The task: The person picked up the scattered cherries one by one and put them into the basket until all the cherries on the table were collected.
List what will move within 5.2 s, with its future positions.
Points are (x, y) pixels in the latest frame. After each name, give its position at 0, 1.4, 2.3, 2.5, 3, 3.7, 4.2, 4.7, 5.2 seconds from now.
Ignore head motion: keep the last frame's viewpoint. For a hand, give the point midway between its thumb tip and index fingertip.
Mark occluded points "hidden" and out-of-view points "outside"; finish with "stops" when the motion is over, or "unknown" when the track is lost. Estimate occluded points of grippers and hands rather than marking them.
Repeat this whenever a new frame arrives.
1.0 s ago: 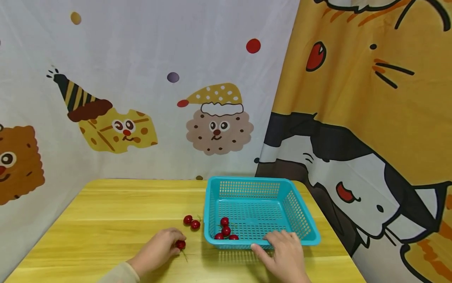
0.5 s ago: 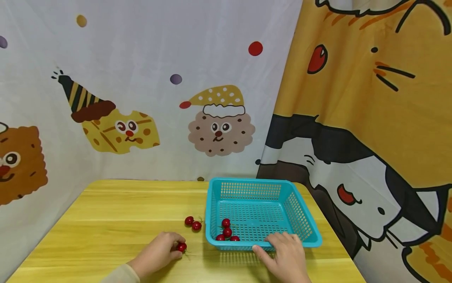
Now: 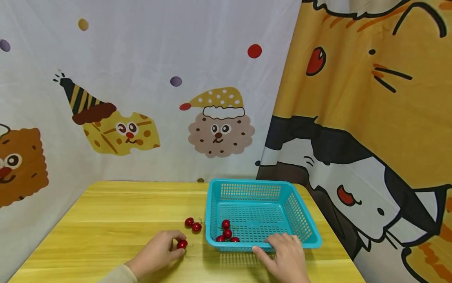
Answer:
red cherry: (182, 244) (220, 199) (240, 214) (240, 216) (238, 223) (239, 227) (241, 234) (239, 237) (239, 237)
left hand: (186, 249) (224, 202) (245, 218) (245, 219) (242, 226) (243, 231) (245, 236) (249, 230) (236, 208)

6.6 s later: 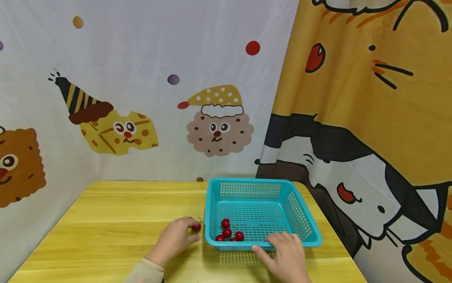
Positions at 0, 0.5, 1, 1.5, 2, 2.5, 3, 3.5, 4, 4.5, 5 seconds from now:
red cherry: (196, 227) (196, 228) (197, 227) (198, 234) (195, 217) (214, 211) (230, 214) (225, 212) (224, 215) hidden hidden
left hand: (200, 235) (201, 234) (201, 231) (201, 239) (198, 221) (217, 214) (233, 218) (227, 216) stops

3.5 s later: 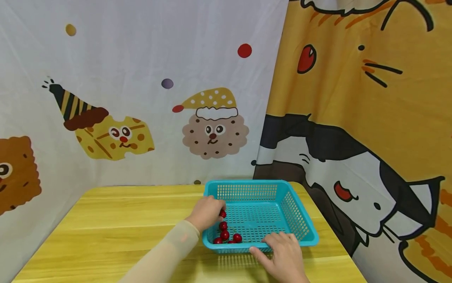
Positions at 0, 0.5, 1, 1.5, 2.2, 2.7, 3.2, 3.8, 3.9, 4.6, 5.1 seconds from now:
left hand: (225, 217) (221, 215) (219, 217) (222, 217) (202, 207) (175, 231) (186, 230) (190, 228) stops

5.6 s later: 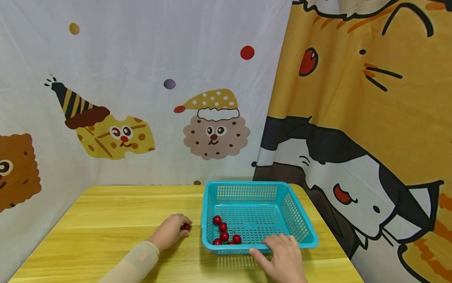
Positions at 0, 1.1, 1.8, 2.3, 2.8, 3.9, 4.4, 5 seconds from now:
red cherry: (186, 227) (186, 228) (186, 228) (186, 230) (184, 218) (200, 200) (217, 202) (229, 217)
left hand: (191, 231) (191, 231) (192, 232) (191, 233) (189, 221) (204, 202) (222, 204) (236, 221)

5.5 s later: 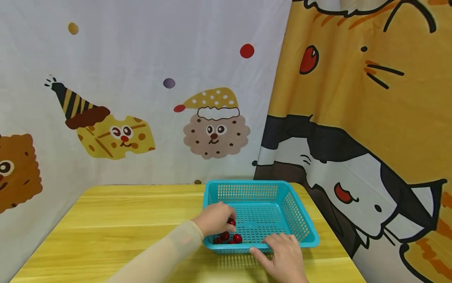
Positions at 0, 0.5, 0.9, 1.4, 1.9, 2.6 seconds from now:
red cherry: (231, 222) (234, 226) (233, 229) stops
left hand: (236, 229) (238, 230) (238, 231) (240, 231) (242, 229) (202, 251)

